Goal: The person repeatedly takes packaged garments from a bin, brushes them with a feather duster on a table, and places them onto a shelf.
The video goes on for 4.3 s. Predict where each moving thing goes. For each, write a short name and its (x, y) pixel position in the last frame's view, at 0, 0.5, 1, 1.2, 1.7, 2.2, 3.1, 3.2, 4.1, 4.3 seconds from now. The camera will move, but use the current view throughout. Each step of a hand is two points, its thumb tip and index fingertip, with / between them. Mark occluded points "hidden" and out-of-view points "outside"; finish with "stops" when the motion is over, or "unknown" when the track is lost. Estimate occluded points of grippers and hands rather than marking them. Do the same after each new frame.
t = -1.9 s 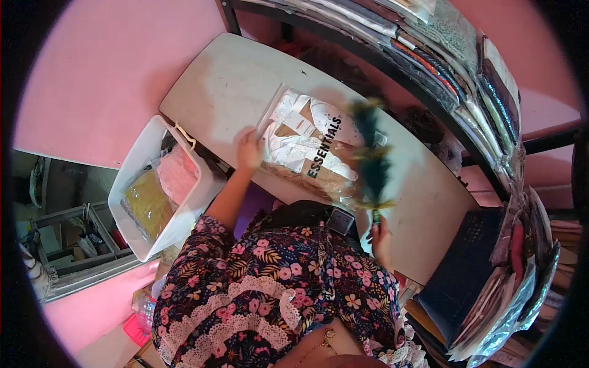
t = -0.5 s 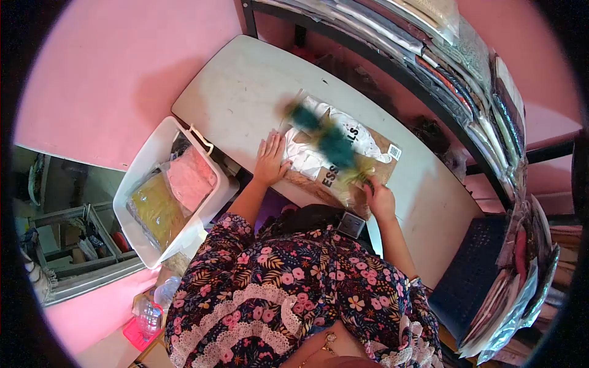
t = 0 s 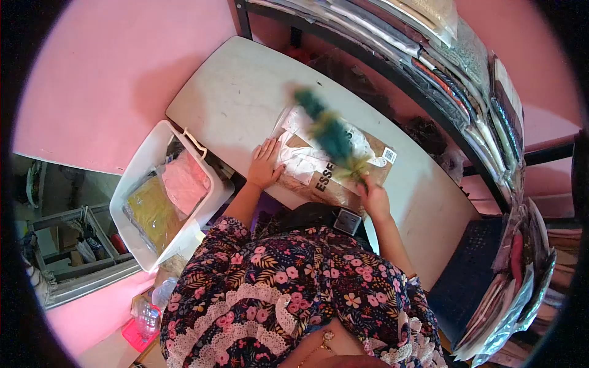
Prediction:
green feather duster: (335, 140) (332, 181) (370, 170) (370, 159) (313, 170) (334, 147) (328, 174) (346, 147) (364, 169) (354, 177)
right hand: (359, 185)/(363, 177) (373, 220)/(375, 212) (387, 216)/(391, 210) (379, 210)/(384, 202) (350, 202)/(351, 191) (356, 191)/(359, 182) (364, 210)/(367, 200) (364, 196)/(368, 187) (375, 221)/(378, 213) (377, 224)/(381, 217)

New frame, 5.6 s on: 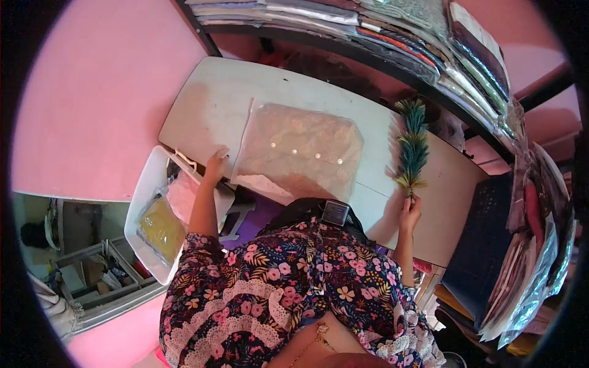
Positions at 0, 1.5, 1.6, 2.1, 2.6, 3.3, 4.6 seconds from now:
green feather duster: (412, 155) (367, 153) (361, 143) (295, 172) (321, 147) (337, 123) (393, 157)
tan garment in ESSENTIALS bag: (299, 154) (309, 145) (306, 144) (327, 146) stops
left hand: (227, 158)/(227, 148) (252, 138)/(252, 134) (250, 141)/(249, 136) (234, 153)/(228, 141) (232, 153)/(227, 141) (276, 160)/(271, 137) (281, 165)/(275, 147)
right hand: (407, 198)/(410, 196) (372, 202)/(377, 191) (367, 194)/(373, 183) (339, 200)/(335, 187) (354, 191)/(354, 177) (353, 170)/(356, 157) (385, 207)/(391, 197)

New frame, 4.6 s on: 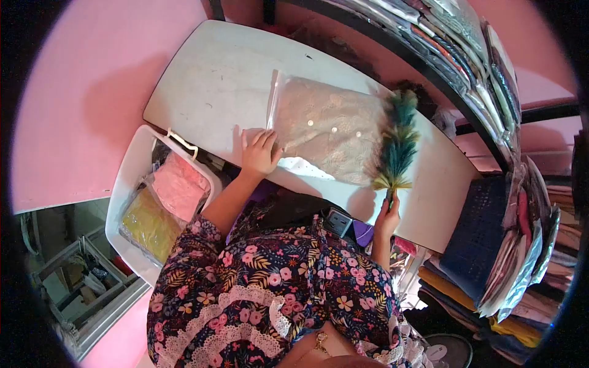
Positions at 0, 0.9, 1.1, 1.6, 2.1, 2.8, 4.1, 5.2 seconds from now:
green feather duster: (399, 150) (315, 124) (392, 130) (427, 164) (456, 246) stops
tan garment in ESSENTIALS bag: (329, 131) (329, 131) (329, 131) (329, 131) (324, 126) (359, 80) (338, 123) outside
left hand: (279, 152)/(274, 131) (282, 142)/(279, 118) unknown
right hand: (386, 202)/(394, 192) (352, 176)/(354, 160) (390, 179)/(397, 167) (411, 208)/(421, 197) (358, 191)/(363, 169) (422, 165)/(421, 151) (393, 127)/(390, 107) unknown

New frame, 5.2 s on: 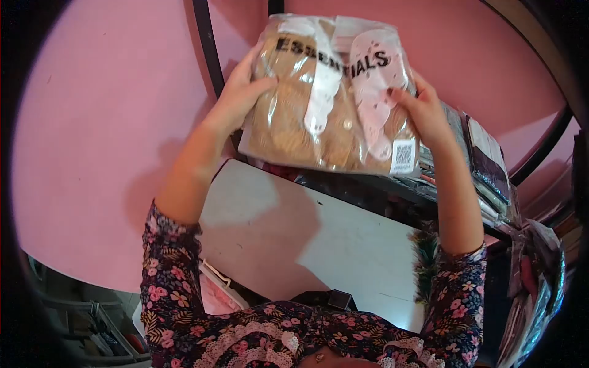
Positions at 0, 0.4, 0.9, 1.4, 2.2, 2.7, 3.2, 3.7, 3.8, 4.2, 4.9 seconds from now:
tan garment in ESSENTIALS bag: (331, 96) (277, 62) (281, 96) (284, 92) (311, 94) stops
mustard yellow garment in clear bag: (153, 291) (153, 291) (153, 291) (153, 291) (153, 291) (153, 291) (153, 291) (144, 281) (145, 280) (138, 278) (136, 265)
left hand: (274, 79)/(265, 45) (229, 48)/(227, 23) (242, 98)/(231, 80) (238, 121)/(254, 98) (276, 312)/(273, 295) (206, 341)/(207, 325) (162, 291)/(159, 285) (162, 289)/(154, 286) (162, 287)/(155, 285) (154, 273)/(137, 269) (142, 257)/(137, 256)
right hand: (391, 93)/(386, 71) (325, 46)/(324, 29) (298, 120)/(286, 99) (306, 125)/(292, 103) (381, 308)/(382, 295) (349, 321)/(356, 308) (355, 320)/(362, 309) (357, 315)/(370, 307) (357, 315)/(370, 307) (359, 317)/(373, 310) (351, 312)/(359, 304)

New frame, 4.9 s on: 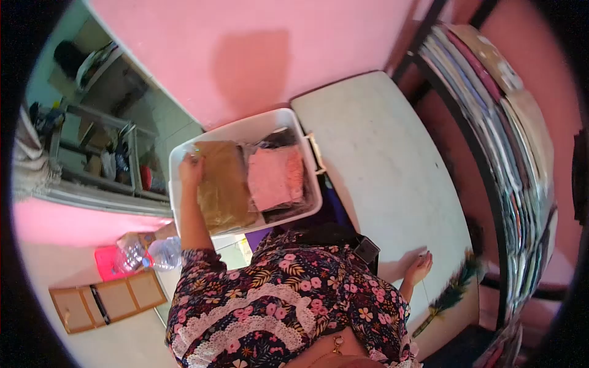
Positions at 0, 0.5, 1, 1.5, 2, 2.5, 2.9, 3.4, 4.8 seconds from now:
green feather duster: (448, 297) (448, 297) (454, 255) (445, 255) (443, 259) (445, 258) (453, 244) (397, 218) (395, 194)
mustard yellow garment in clear bag: (222, 186) (386, 103) (402, 170) (398, 176) (395, 171) (413, 181) (407, 183) (404, 180) (404, 180)
left hand: (203, 158)/(194, 156) (361, 144)/(362, 137) (375, 179)/(391, 169) (373, 194)/(373, 181) (388, 187)/(396, 166) (412, 211)/(418, 195) (391, 194)/(396, 176) (348, 178)/(354, 164) (356, 192)/(363, 175)
right hand: (421, 257)/(428, 251) (444, 283)/(451, 282) (437, 275)/(448, 276) (420, 278)/(435, 279) (417, 283)/(430, 283) (415, 286)/(421, 285) (424, 274)/(424, 273) (400, 250)/(405, 242) (403, 222)/(407, 214)

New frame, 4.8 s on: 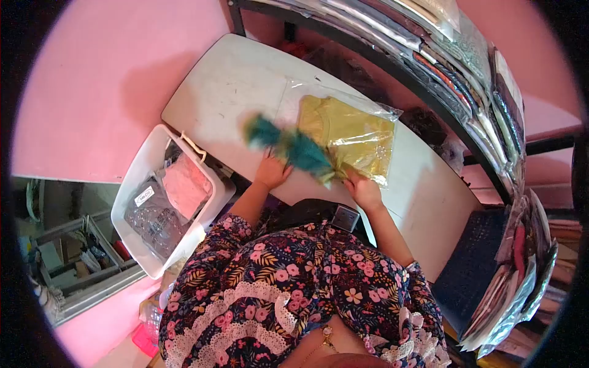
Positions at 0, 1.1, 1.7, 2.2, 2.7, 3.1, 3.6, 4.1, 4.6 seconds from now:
green feather duster: (306, 154) (399, 155) (360, 160) (373, 141) (352, 129) (328, 123) (349, 145) (340, 176) (324, 164)
left hand: (287, 170)/(287, 150) (293, 163)/(292, 141) (291, 163)/(287, 143) (290, 159)/(287, 140) (294, 167)/(293, 144) (293, 163)/(293, 145) (292, 161)/(294, 143) (291, 159)/(291, 143) (286, 157)/(274, 134)
right hand: (345, 180)/(347, 169) (391, 199)/(396, 191) (376, 206)/(381, 195) (379, 184)/(384, 176) (361, 173)/(366, 163) (354, 165)/(358, 155) (376, 191)/(379, 180) (372, 212)/(374, 198) (358, 200)/(360, 188)

